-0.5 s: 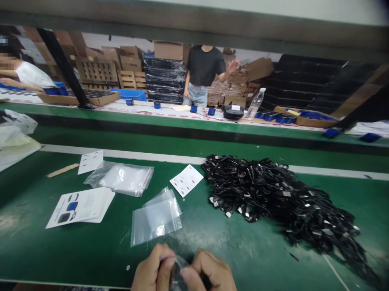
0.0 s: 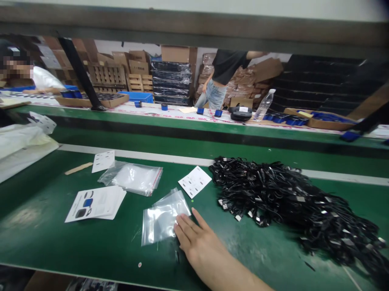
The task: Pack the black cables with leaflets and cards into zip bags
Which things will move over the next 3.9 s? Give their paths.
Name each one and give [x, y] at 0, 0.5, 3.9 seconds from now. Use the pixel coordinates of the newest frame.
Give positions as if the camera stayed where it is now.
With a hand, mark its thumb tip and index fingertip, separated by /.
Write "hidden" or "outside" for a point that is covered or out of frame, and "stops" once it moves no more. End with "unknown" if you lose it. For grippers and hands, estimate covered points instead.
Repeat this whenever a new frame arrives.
clear zip bag: [162, 222] [164, 226] [175, 244]
right hand: [180, 240]/[173, 226] [185, 245]/[173, 243] [201, 184]/[200, 192]

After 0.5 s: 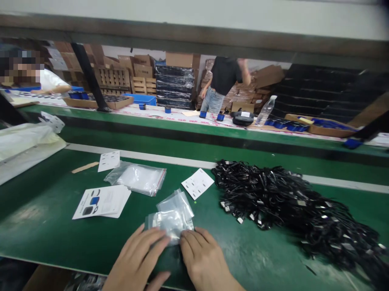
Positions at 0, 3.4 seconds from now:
clear zip bag: [167, 226] [178, 244]
right hand: [188, 244]/[176, 242] [204, 185]/[203, 193]

